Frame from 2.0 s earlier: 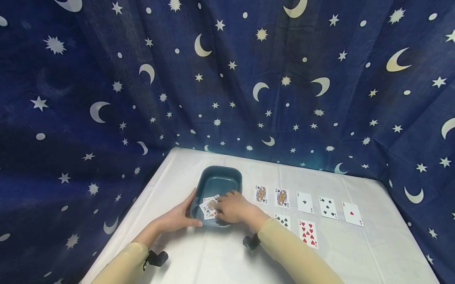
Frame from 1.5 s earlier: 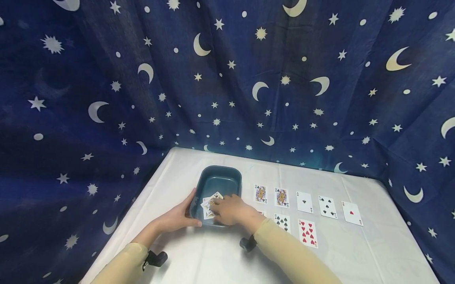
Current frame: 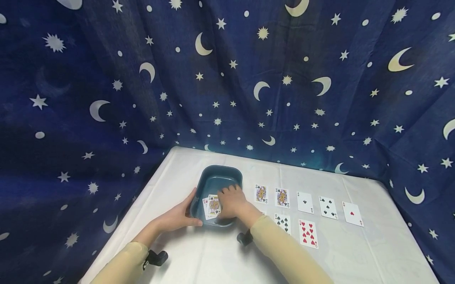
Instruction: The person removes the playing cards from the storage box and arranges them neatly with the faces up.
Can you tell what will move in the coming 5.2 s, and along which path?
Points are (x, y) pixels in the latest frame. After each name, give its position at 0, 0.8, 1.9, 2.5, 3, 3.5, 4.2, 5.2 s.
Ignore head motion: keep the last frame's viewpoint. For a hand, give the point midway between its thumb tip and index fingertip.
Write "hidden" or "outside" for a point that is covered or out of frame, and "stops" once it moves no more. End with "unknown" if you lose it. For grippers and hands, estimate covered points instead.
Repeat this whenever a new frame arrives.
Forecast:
king of spades playing card: (214, 204) (214, 205) (215, 204) (220, 197) (256, 195) (300, 209) (332, 233) (335, 239)
right hand: (218, 207) (219, 208) (220, 209) (225, 199) (261, 197) (305, 212) (338, 238) (342, 244)

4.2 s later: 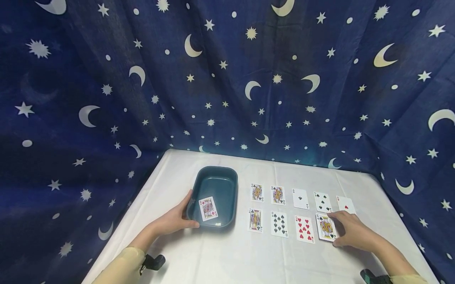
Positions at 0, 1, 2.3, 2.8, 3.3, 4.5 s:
right hand: (333, 232) (337, 238) (316, 213) (257, 195) (217, 202) (213, 210)

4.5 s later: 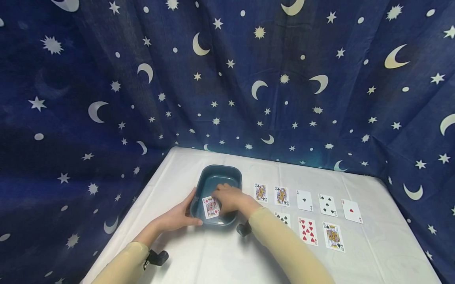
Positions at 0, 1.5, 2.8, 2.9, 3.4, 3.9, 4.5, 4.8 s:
red queen playing card: (211, 207) (211, 208) (211, 211) (211, 211) (211, 212) (211, 213) (217, 200) (239, 193)
right hand: (216, 208) (217, 209) (215, 213) (215, 213) (216, 214) (215, 214) (222, 201) (244, 193)

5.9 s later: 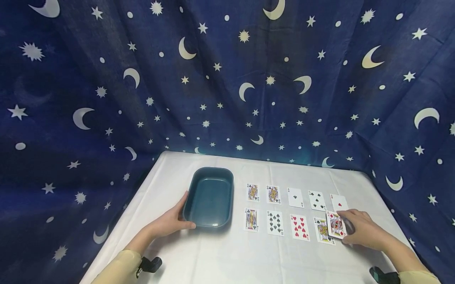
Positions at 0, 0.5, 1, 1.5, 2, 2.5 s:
red queen playing card: (336, 225) (348, 231) stops
right hand: (342, 229) (355, 235) (357, 236) stops

